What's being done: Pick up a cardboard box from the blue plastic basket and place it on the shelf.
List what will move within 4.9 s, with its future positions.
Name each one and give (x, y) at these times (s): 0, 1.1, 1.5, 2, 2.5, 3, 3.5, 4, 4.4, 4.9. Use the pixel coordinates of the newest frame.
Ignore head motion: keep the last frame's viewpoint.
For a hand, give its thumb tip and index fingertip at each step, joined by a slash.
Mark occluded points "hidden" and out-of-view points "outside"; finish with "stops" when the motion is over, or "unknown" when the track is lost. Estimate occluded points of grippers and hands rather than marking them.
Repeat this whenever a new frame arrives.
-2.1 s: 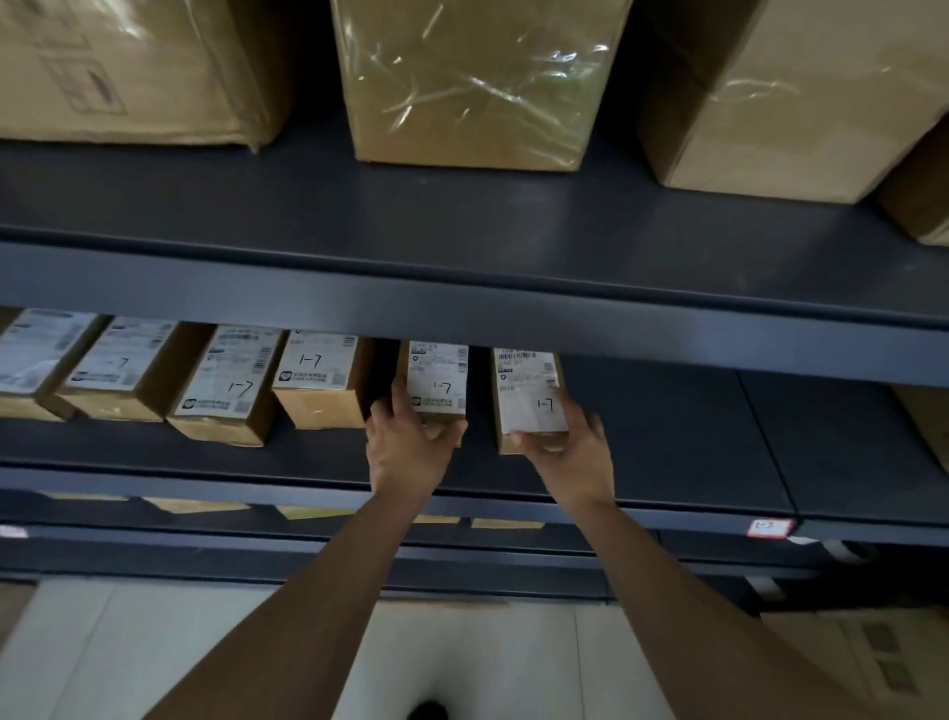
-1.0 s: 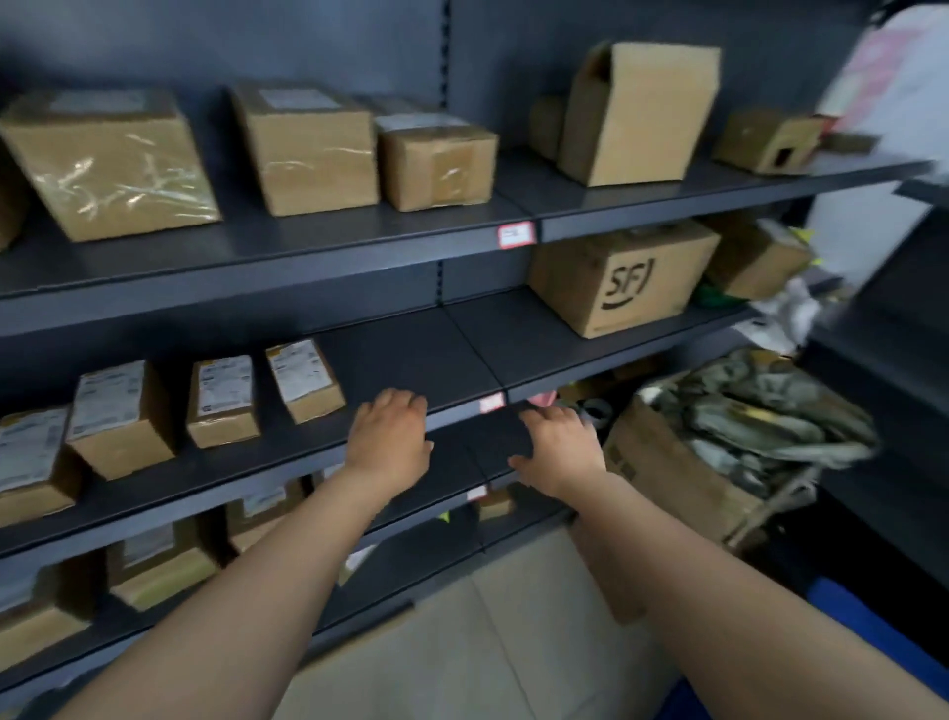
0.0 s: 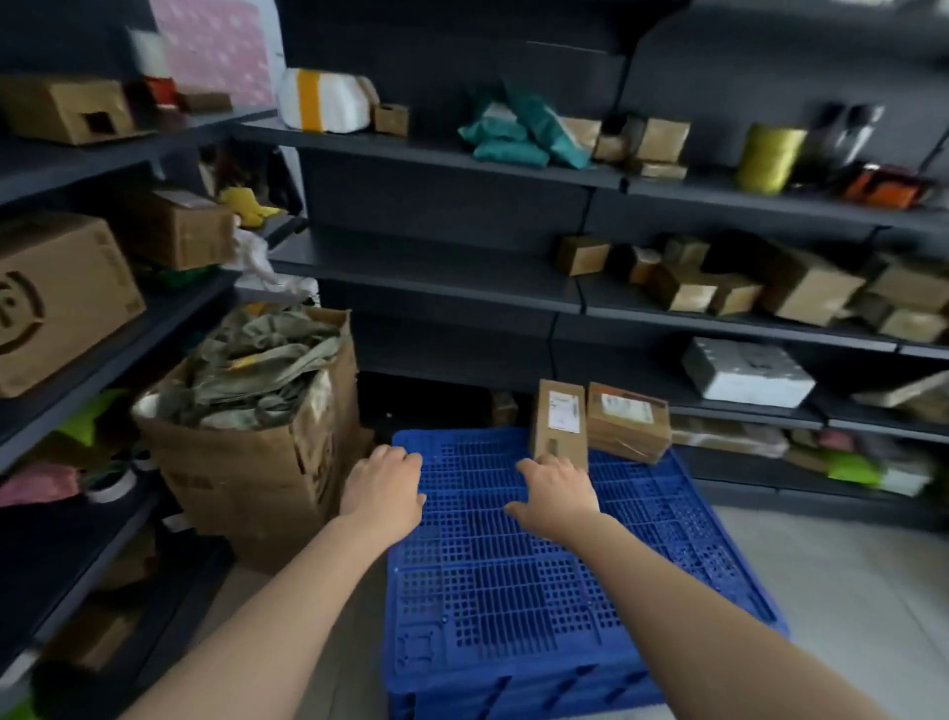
long brown box marked 1-8: (559, 425) (570, 418) (567, 426) (534, 414) (401, 446) (138, 585) outside outside outside outside
left hand: (429, 485)/(419, 450) (557, 453)/(539, 438) (554, 456)/(543, 456) (535, 464)/(517, 452) (425, 523)/(407, 508) (189, 686)/(151, 677) outside outside outside outside
right hand: (505, 500)/(521, 465) (585, 462)/(597, 462) (585, 461)/(588, 460) (572, 458)/(566, 447) (469, 476)/(452, 457) (263, 584)/(244, 560) (114, 651)/(109, 635) outside/(2, 652) outside outside

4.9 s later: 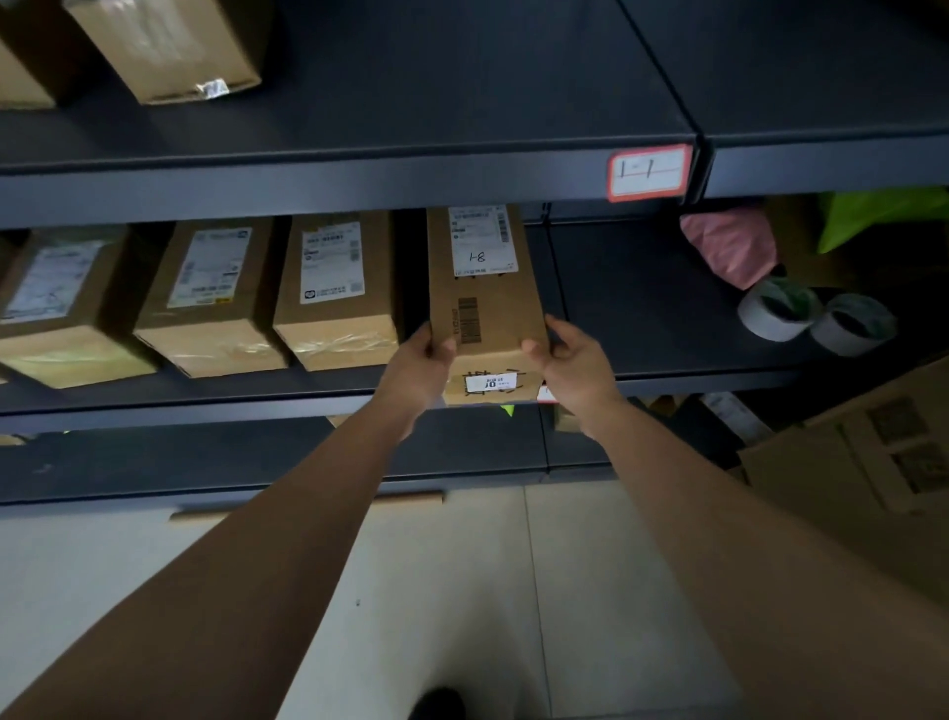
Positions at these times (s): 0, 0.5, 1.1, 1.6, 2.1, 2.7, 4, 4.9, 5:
left hand: (454, 334)/(454, 321) (447, 309)/(439, 305) (453, 364)/(446, 307) (584, 649)/(589, 466) unknown
right hand: (522, 341)/(541, 314) (518, 312)/(529, 294) (545, 375)/(563, 312) outside unknown

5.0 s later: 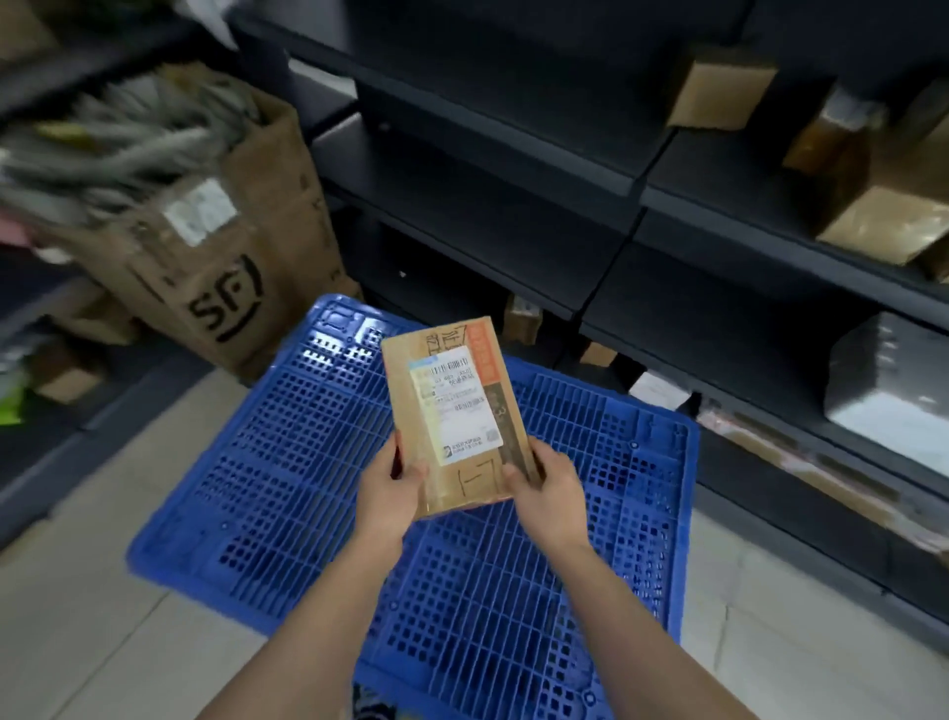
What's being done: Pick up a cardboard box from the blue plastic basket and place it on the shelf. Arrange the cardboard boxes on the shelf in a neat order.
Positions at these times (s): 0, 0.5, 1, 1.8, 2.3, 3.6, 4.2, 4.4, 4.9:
brown and orange printed box: (457, 416) (95, 383) outside outside outside outside outside stops
left hand: (419, 455)/(410, 421) outside unknown
right hand: (509, 462)/(522, 437) (198, 437)/(214, 372) outside outside outside outside outside unknown

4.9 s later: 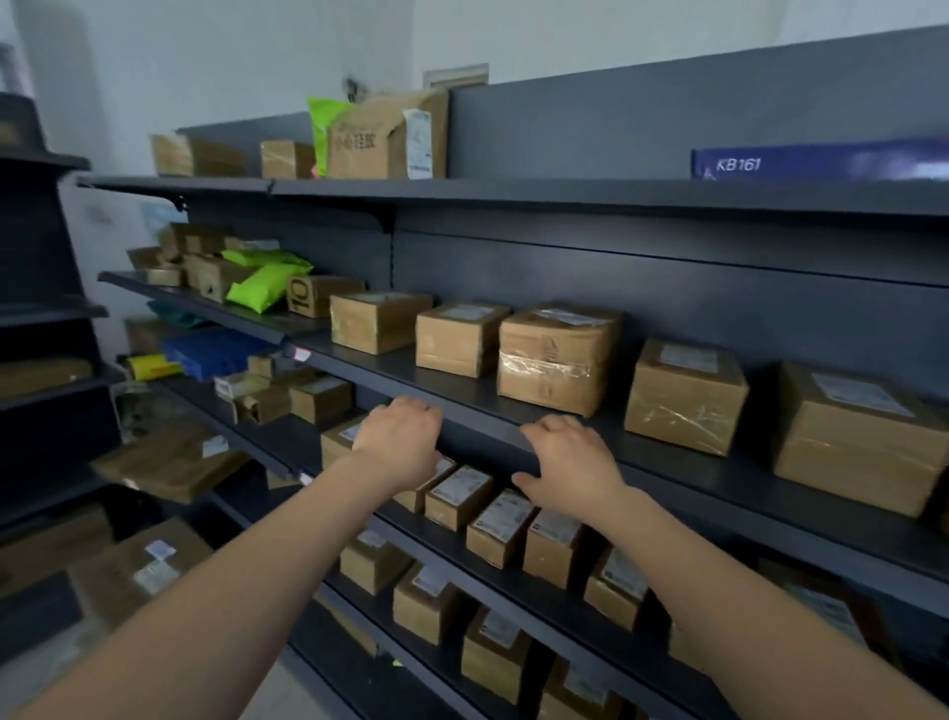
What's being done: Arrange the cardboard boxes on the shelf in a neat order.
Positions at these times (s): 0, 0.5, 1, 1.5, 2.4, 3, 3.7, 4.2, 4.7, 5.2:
plain brown box with white label: (461, 337) (461, 337) (461, 337) (449, 334) (425, 332) stops
large crumpled taped box: (558, 358) (558, 358) (558, 358) (558, 358) (558, 358) (552, 355) (552, 359) (507, 352) stops
box with shiny clear tape: (685, 395) (685, 395) (685, 395) (685, 395) (685, 395) (685, 395) (635, 382) (581, 369) (577, 368) (572, 367)
left hand: (440, 444)/(436, 421) (348, 371)/(349, 351) (360, 329)/(359, 306) (376, 299)/(364, 295) (366, 295)/(369, 296) (477, 312)/(484, 292) (531, 337)/(542, 314) (480, 327)/(493, 308) (474, 327)/(489, 309) (487, 317)/(494, 308)
right hand: (510, 469)/(520, 428) (420, 376)/(440, 348) (423, 332)/(437, 302) (423, 326)/(434, 305) (399, 323)/(416, 303) (530, 309)/(559, 301) (589, 355)/(620, 347) (553, 352)/(569, 334) (551, 349)/(564, 334) (551, 352)/(572, 330)

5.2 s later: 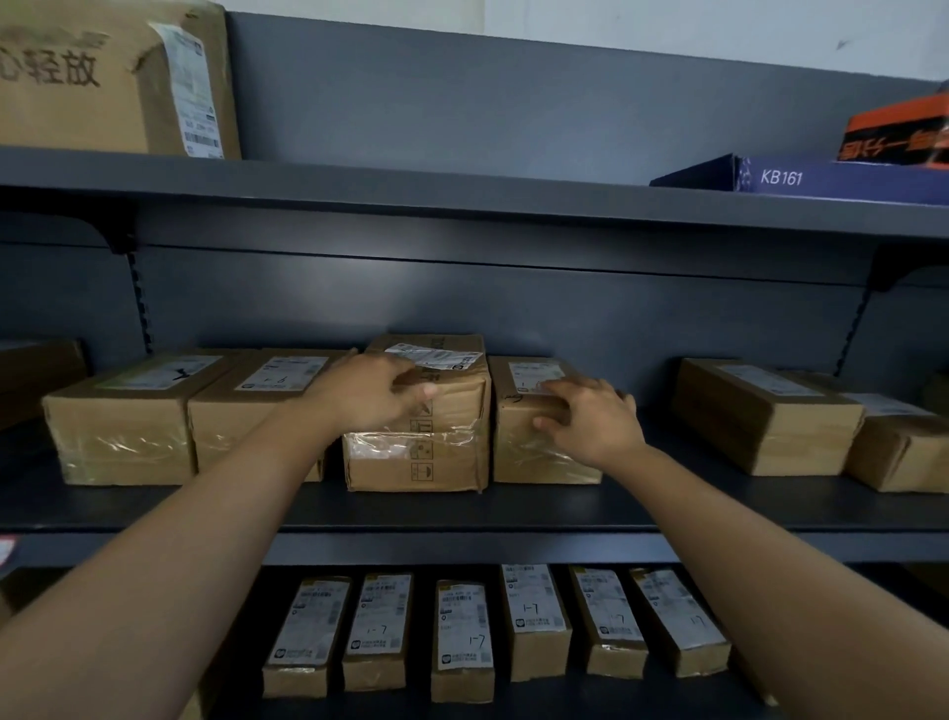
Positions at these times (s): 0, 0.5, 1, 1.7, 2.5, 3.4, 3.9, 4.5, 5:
smooth tan box with white label: (767, 416) (767, 416) (794, 416) (735, 420) (676, 420) (676, 421) (676, 421) (676, 421) hidden
low box with brown tape: (894, 438) (894, 438) (899, 435) (814, 430) (759, 427) (761, 422) (761, 422) (761, 422) hidden
left hand: (437, 385)/(417, 363) (598, 371)/(581, 355) (810, 408)/(775, 366) (744, 414)/(735, 386) (677, 415)/(673, 386) (650, 467)/(641, 420) outside/(537, 644) outside outside
right hand: (534, 413)/(540, 375) (707, 402)/(721, 367) (880, 432)/(891, 397) (823, 434)/(820, 406) (770, 432)/(779, 408) (782, 489)/(784, 436) (743, 701)/(722, 615) outside outside/(388, 705)

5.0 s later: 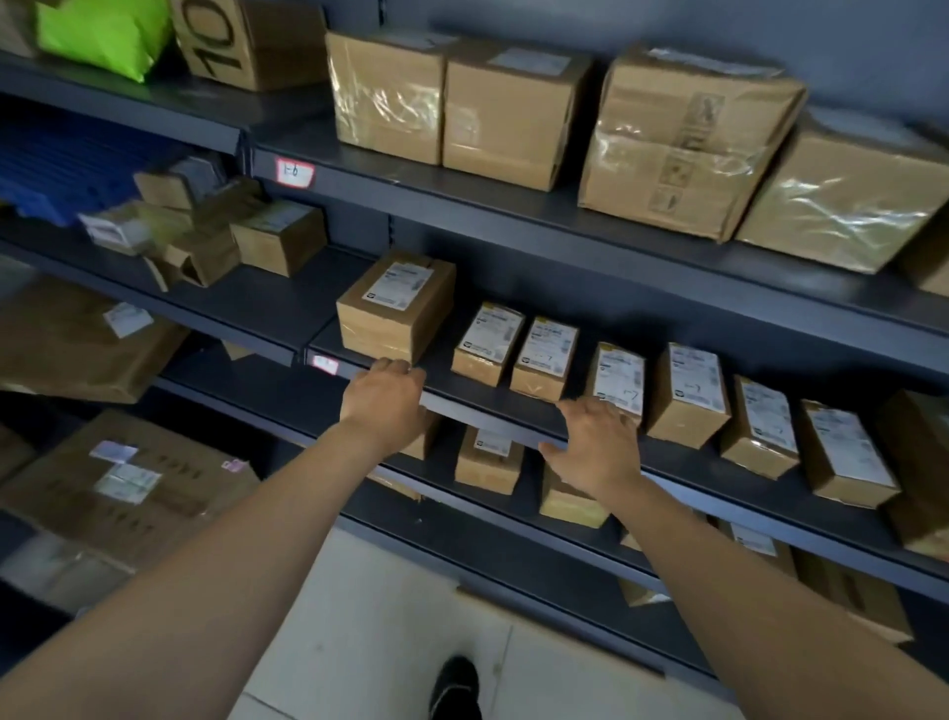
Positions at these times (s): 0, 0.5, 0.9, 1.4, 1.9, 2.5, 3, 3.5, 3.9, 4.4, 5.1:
small narrow labeled box: (761, 426) (761, 426) (761, 426) (761, 426) (761, 426) (761, 426) (761, 426) (761, 426) (757, 419) (733, 415) (702, 405)
taller small labeled box: (690, 393) (690, 393) (690, 393) (690, 393) (690, 393) (690, 393) (690, 393) (690, 393) (690, 390) (681, 387) (649, 378)
small narrow labeled box: (617, 382) (617, 382) (617, 382) (617, 382) (617, 382) (601, 377) (573, 362) stops
small narrow labeled box: (544, 358) (544, 358) (544, 358) (544, 358) (544, 358) (542, 350) (522, 342) stops
small narrow labeled box: (488, 341) (488, 341) (474, 338) (461, 335) stops
left hand: (422, 401)/(419, 374) (396, 313)/(382, 289) (387, 305)/(373, 289) (388, 303)/(373, 288) (486, 327)/(484, 296) (561, 378)/(548, 353) (536, 370)/(527, 344) (586, 364)/(571, 338) (702, 410)/(677, 368) (704, 412)/(689, 373) (680, 403)/(656, 359)
right hand: (539, 436)/(559, 396) (475, 367)/(489, 337) (469, 361)/(476, 329) (455, 363)/(463, 327) (547, 374)/(576, 346) (579, 398)/(596, 378) (551, 382)/(567, 361) (623, 383)/(646, 354) (746, 439)/(774, 416) (739, 441)/(739, 420) (711, 435)/(720, 405)

